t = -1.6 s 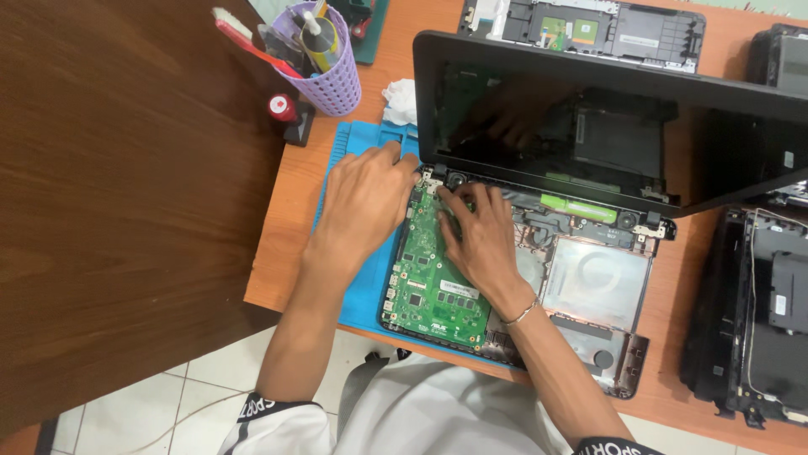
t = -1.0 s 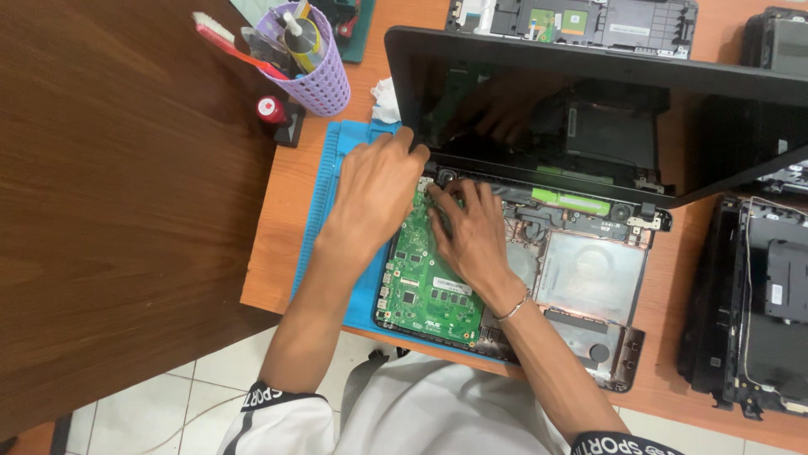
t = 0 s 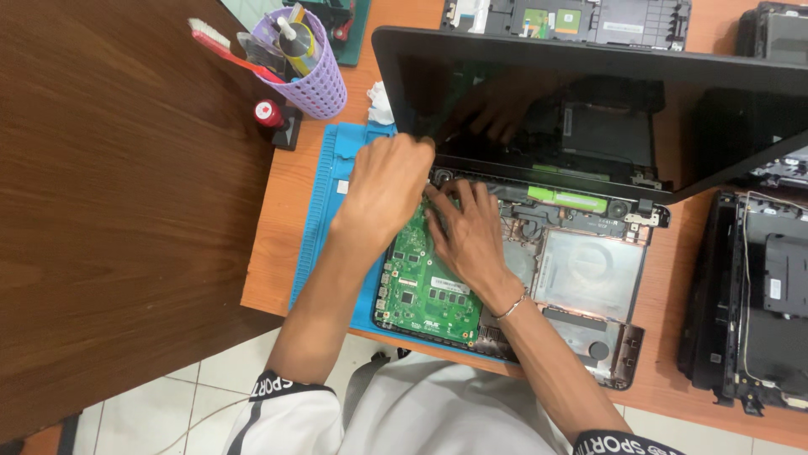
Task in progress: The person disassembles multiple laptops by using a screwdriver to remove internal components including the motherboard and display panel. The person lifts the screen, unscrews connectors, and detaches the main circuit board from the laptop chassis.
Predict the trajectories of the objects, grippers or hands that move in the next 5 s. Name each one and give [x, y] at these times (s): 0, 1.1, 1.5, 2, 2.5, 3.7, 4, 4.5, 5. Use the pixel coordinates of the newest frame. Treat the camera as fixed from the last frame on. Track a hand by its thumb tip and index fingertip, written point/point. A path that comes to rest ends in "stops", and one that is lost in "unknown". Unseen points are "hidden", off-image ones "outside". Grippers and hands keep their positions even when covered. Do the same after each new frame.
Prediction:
black laptop display panel: [574, 114] [587, 108] [580, 105] [580, 108] [581, 107] [563, 94] stops
left hand: [412, 166]/[412, 165] [414, 163]/[410, 163] [405, 167]/[409, 162] [410, 165]/[400, 155] [398, 172]/[402, 162] [389, 171]/[384, 167] [323, 209]/[318, 195] [322, 247]/[340, 215] [325, 243]/[344, 207]

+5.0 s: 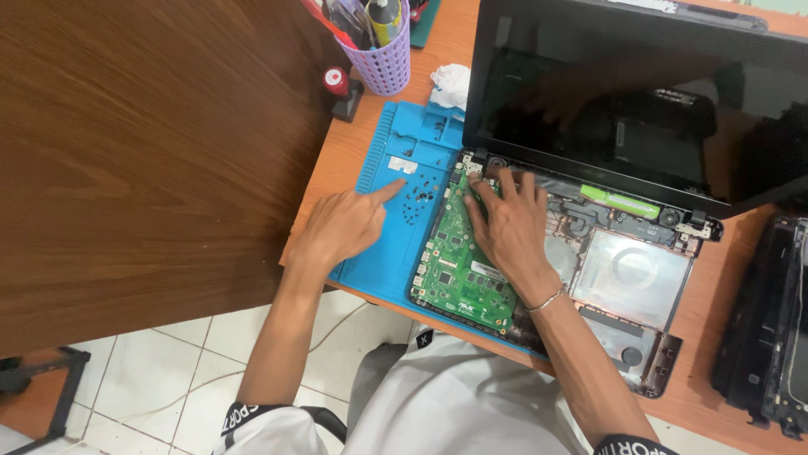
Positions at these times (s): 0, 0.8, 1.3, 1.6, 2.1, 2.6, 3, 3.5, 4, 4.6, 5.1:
black laptop display panel: [626, 96] [665, 95] [648, 99] [647, 106] [642, 95] [632, 101] [623, 110] [614, 114] [618, 112] stops
lime green screwdriver: hidden [448, 95] [441, 90] [441, 95] [447, 90] [452, 145] [481, 179] [481, 176] stops
left hand: [374, 212]/[397, 181] [478, 94]/[474, 65] [474, 93]/[469, 77] [475, 93]/[470, 79] [475, 86]/[469, 74] [483, 152]/[474, 143] [489, 185]/[484, 178] [490, 180]/[488, 173] stops
right hand: [468, 198]/[472, 179] [479, 198]/[482, 177] [491, 205]/[492, 179] [774, 201]/[784, 188] [764, 181]/[763, 168] [777, 183]/[765, 171] [768, 184]/[758, 169] [771, 187]/[767, 167] [772, 189]/[768, 167] [774, 188]/[765, 171] [774, 190]/[772, 167]

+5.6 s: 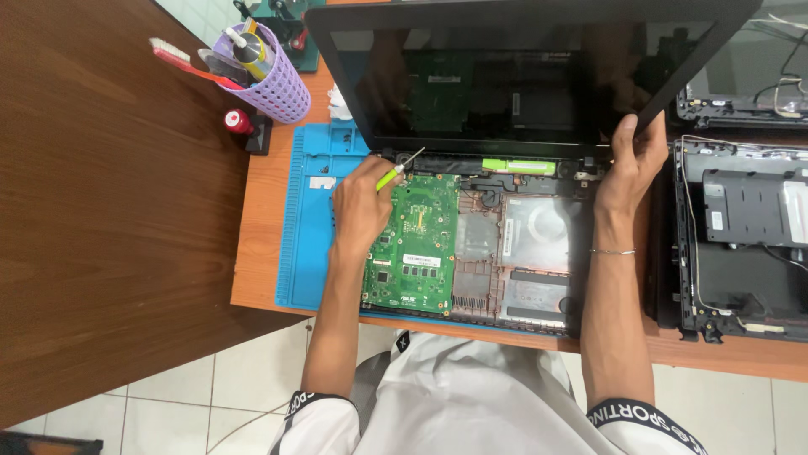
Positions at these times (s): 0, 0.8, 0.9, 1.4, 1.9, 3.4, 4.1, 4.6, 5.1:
black laptop display panel: [508, 77] [509, 82] [509, 81] [512, 81] [513, 82] [508, 72] [486, 90] [477, 137] [499, 3]
lime green screwdriver: [391, 174] [396, 175] [389, 166] [394, 172] [388, 181] [326, 131] [326, 138] [289, 161] [263, 42]
left hand: [397, 174]/[395, 170] [391, 179]/[396, 172] [385, 177]/[395, 168] [401, 172]/[401, 170] [396, 183]/[395, 174] [354, 117]/[346, 110] [343, 123]/[342, 140] [305, 140]/[308, 180] [281, 17]/[289, 50]
right hand: [628, 113]/[627, 91] [631, 115]/[630, 93] [631, 114]/[629, 95] [636, 113]/[635, 94] [633, 119]/[631, 99] [652, 117]/[648, 88] [634, 133]/[614, 141] [638, 169]/[621, 159] [726, 44]/[734, 29]

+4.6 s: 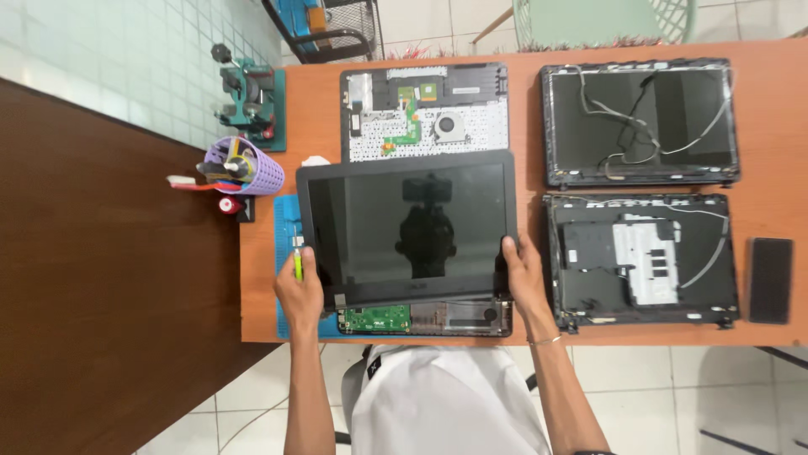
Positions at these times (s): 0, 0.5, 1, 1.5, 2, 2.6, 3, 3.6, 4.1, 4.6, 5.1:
black laptop display panel: [412, 230] [413, 174] [418, 105] [421, 110] [423, 110] [422, 108] [420, 110] [426, 118] stops
lime green screwdriver: [298, 259] [280, 203] [313, 121] [331, 127] [332, 124] [324, 117] [324, 116] [314, 131] [344, 187] [452, 160] hidden
left hand: [308, 247]/[310, 266] [291, 193]/[293, 200] [323, 115]/[322, 120] [338, 125]/[336, 128] [339, 123]/[334, 125] [329, 109]/[328, 119] [331, 109]/[327, 118] [310, 135]/[313, 130] [349, 186]/[345, 177] [445, 164]/[447, 154] [458, 168]/[459, 166]
right hand: [504, 240]/[499, 229] [526, 191]/[536, 173] [512, 115]/[515, 101] [502, 119]/[512, 104] [504, 121]/[514, 108] [505, 121]/[511, 105] [503, 126]/[508, 108] [468, 162]/[468, 154] [462, 209]/[465, 196] [475, 196]/[471, 180] [474, 199]/[474, 190]

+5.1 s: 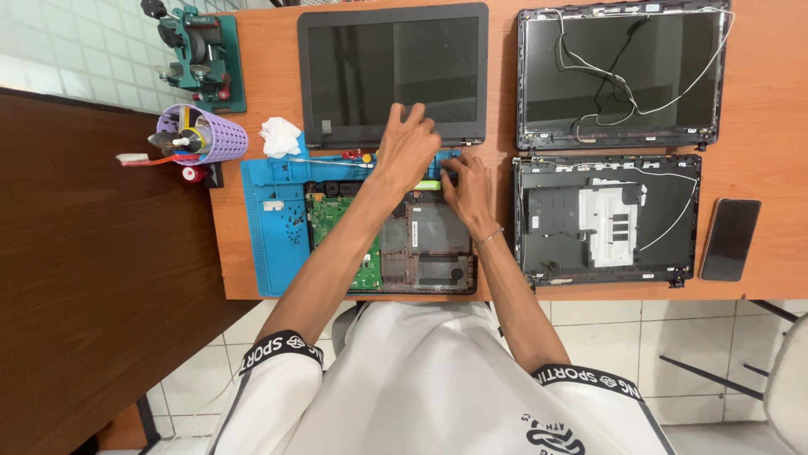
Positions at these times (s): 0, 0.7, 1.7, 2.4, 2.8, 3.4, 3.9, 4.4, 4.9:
green laptop motherboard: [360, 257] [360, 257] [360, 257] [360, 257] [360, 257] [360, 257] [360, 257] [360, 257] [351, 238]
left hand: [423, 148]/[424, 145] [422, 157]/[426, 152] [362, 204]/[356, 188] [363, 193]/[360, 182] [366, 188]/[360, 177] [371, 190]/[361, 176] [368, 188]/[363, 173] [307, 231]/[309, 217] [315, 250]/[315, 235]
right hand: [442, 173]/[442, 163] [447, 176]/[446, 151] [410, 196]/[409, 179] [395, 194]/[393, 182] [394, 192]/[394, 180] [395, 189]/[394, 178] [395, 191]/[391, 178] [385, 234]/[385, 210] [383, 229]/[386, 205]

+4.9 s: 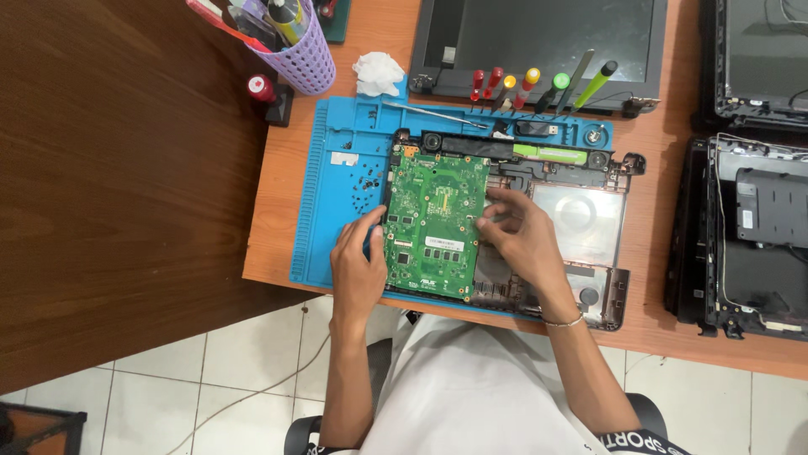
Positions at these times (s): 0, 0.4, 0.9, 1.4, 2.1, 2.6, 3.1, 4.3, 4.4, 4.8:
left hand: [377, 228]/[382, 208] [376, 229]/[382, 210] [368, 228]/[379, 208] [372, 230]/[373, 212] [417, 283]/[440, 249] [414, 279]/[441, 252] [425, 271]/[444, 251] [434, 267]/[447, 252] stops
right hand: [481, 224]/[490, 194] [477, 214]/[485, 194] [474, 217]/[485, 194] [482, 217]/[489, 192] [504, 210]/[503, 192] [529, 166]/[523, 142] [531, 161]/[530, 149] [510, 166]/[518, 148] stops

